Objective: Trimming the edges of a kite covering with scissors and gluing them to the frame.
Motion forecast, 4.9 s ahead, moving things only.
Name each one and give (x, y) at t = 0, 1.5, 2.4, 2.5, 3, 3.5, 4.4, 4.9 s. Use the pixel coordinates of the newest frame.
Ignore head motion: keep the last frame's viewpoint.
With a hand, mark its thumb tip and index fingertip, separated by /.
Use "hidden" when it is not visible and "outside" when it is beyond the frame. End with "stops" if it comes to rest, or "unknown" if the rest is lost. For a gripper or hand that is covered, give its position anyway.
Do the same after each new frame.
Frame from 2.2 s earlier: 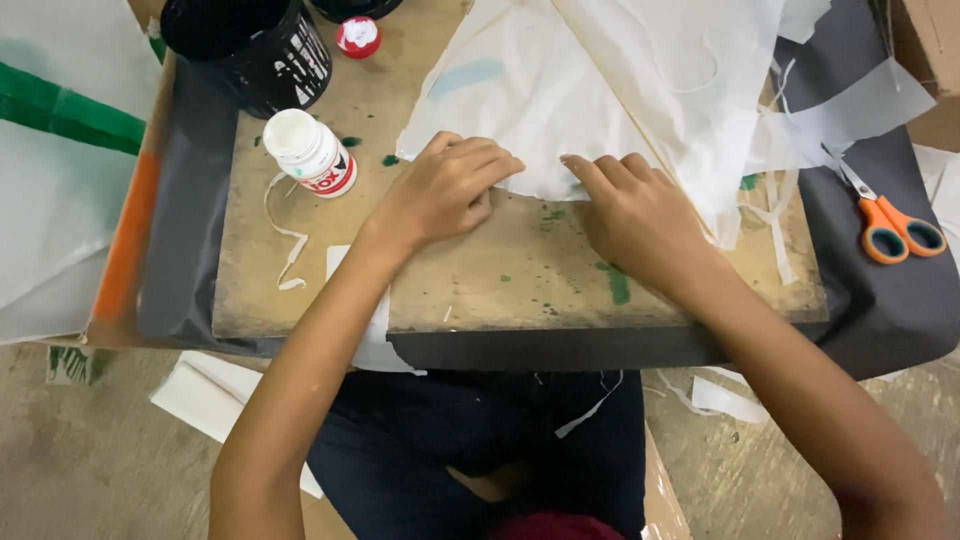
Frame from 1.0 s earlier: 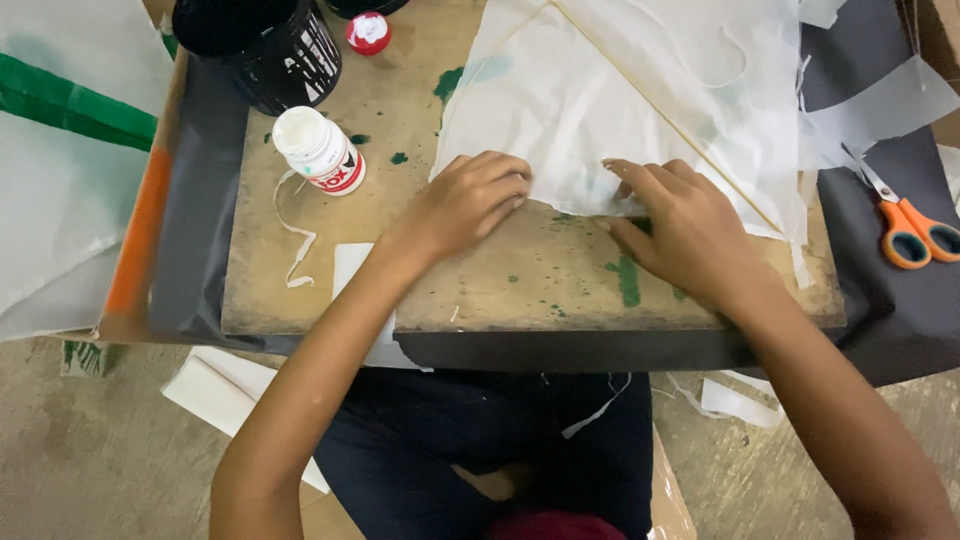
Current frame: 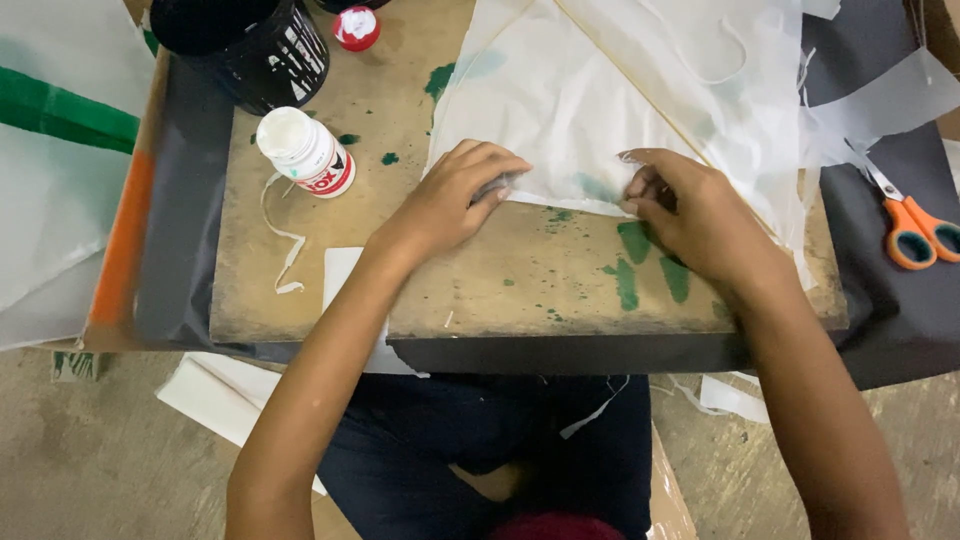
left hand: (501, 191)/(526, 169) (538, 170)/(565, 145) (439, 203)/(464, 176) (439, 203)/(461, 178) (448, 193)/(466, 189) (448, 193)/(472, 150) (505, 181)/(492, 110) (493, 183)/(474, 97)
right hand: (635, 213)/(623, 160) (622, 205)/(622, 149) (511, 204)/(479, 164) (510, 201)/(478, 159) (517, 198)/(483, 159) (508, 194)/(487, 131) (537, 190)/(525, 110) (530, 187)/(523, 116)

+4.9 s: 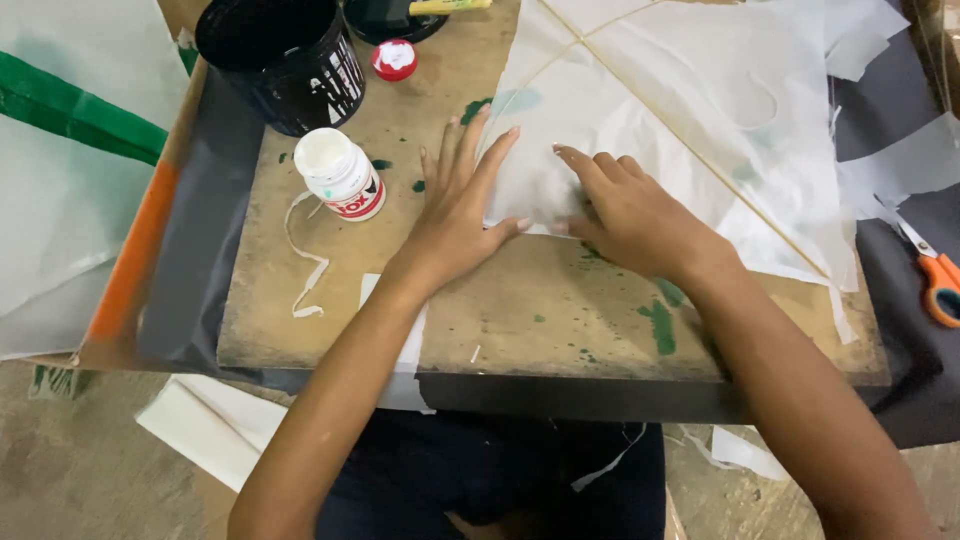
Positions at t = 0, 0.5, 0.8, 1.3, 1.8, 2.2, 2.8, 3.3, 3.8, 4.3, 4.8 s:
white kite with bamboo frame: (663, 120) (659, 128) (660, 129) (655, 135) (658, 139) (651, 154) (601, 162) (590, 172) (587, 160) (658, 168) (708, 199)
left hand: (526, 217)/(516, 129) (510, 209)/(474, 115) (509, 221)/(487, 125) (514, 224)/(492, 131) (493, 226)/(483, 127) (610, 251)/(616, 193) (561, 232)/(527, 163) (580, 256)/(574, 196) (598, 259)/(591, 190) (610, 272)/(643, 209) (538, 232)/(533, 166)
right hand: (565, 225)/(563, 152) (557, 233)/(554, 148) (552, 233)/(554, 152) (543, 227)/(553, 159) (602, 230)/(598, 173) (674, 290)/(666, 225) (709, 275)/(723, 200) (679, 279)/(675, 208) (682, 280)/(686, 205) (700, 280)/(710, 219) (650, 321)/(626, 269)

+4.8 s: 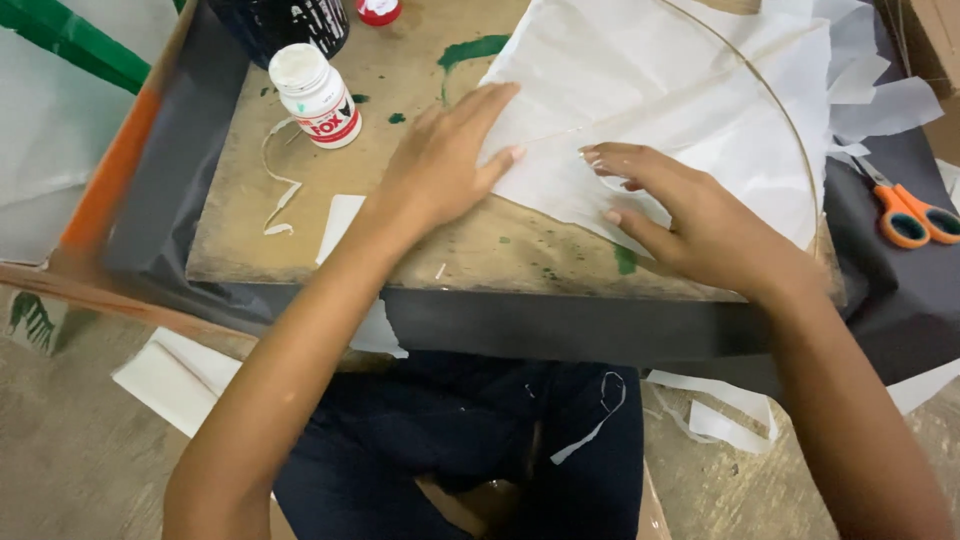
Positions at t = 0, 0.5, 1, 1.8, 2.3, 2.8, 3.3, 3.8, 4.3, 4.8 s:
white kite with bamboo frame: (675, 108) (676, 116) (649, 122) (659, 117) (657, 117) stops
left hand: (513, 148)/(508, 80) (496, 142)/(502, 66) (451, 125)/(460, 59) (461, 143)/(453, 107) (461, 114)/(438, 79) (484, 108)/(464, 78) (499, 124)/(481, 91) (502, 120)/(489, 97) (503, 118)/(489, 78) (491, 91)/(483, 51)
right hand: (616, 218)/(593, 161) (591, 223)/(565, 172) (559, 216)/(533, 148) (556, 196)/(536, 118) (552, 168)/(537, 101) (539, 122)/(527, 66) (533, 129)/(526, 71) (538, 88)/(526, 35) (529, 73)/(530, 8) (534, 89)/(532, 25)

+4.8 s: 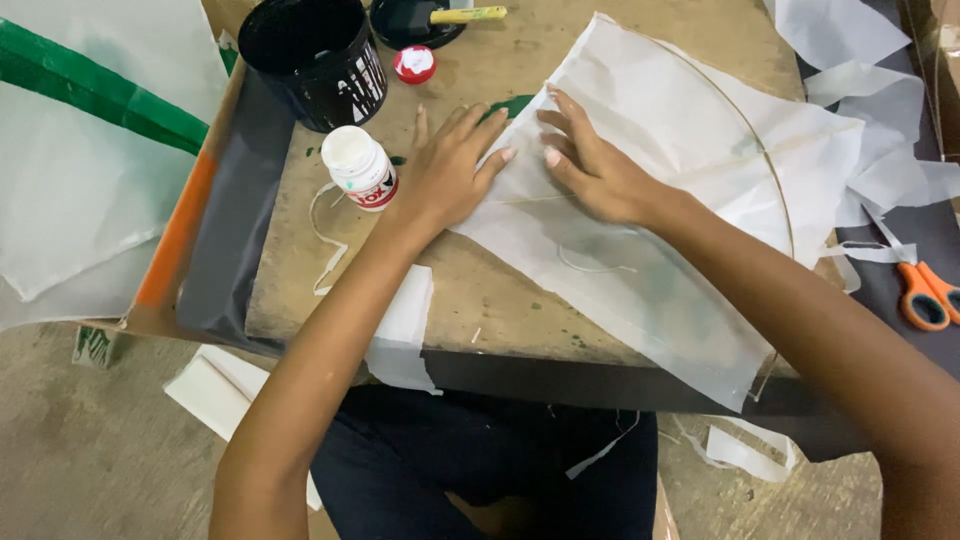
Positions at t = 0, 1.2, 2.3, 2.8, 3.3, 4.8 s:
white kite with bamboo frame: (666, 172) (658, 201) (646, 202) stops
white glue bottle with red label: (360, 168) (360, 168) (375, 170) (402, 159) (407, 184) (393, 182)
left hand: (511, 152)/(503, 111) (476, 146)/(487, 101) (321, 159)/(319, 148) (335, 105)/(404, 114) (378, 153)/(408, 122) (356, 151)/(400, 134)
right hand: (554, 155)/(552, 92) (600, 146)/(608, 84) (368, 192)/(373, 175) (402, 196)/(419, 183) (442, 230)/(429, 201) (428, 236)/(434, 224)

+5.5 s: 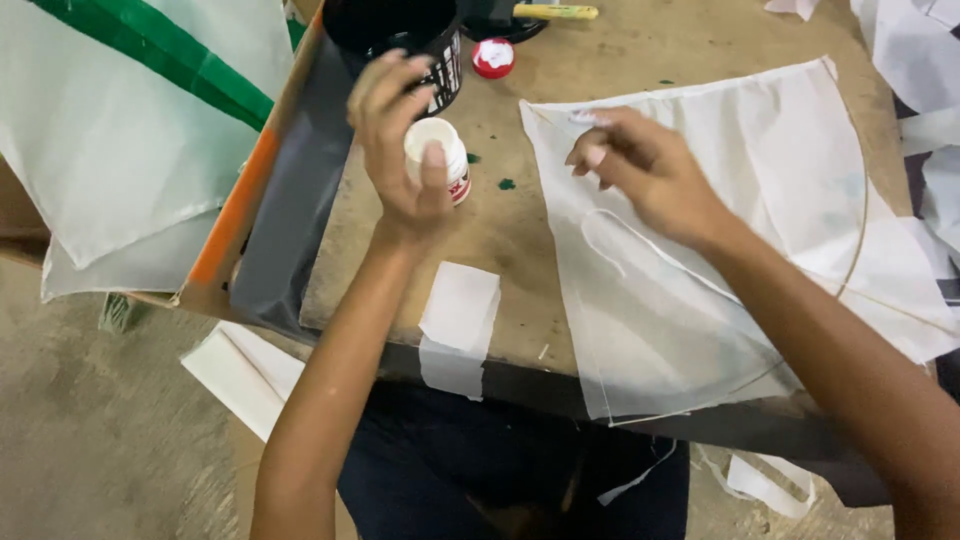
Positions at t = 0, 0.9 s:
left hand: (436, 143)/(437, 93) (538, 180)/(546, 142)
right hand: (590, 153)/(575, 124) (641, 247)/(619, 170)

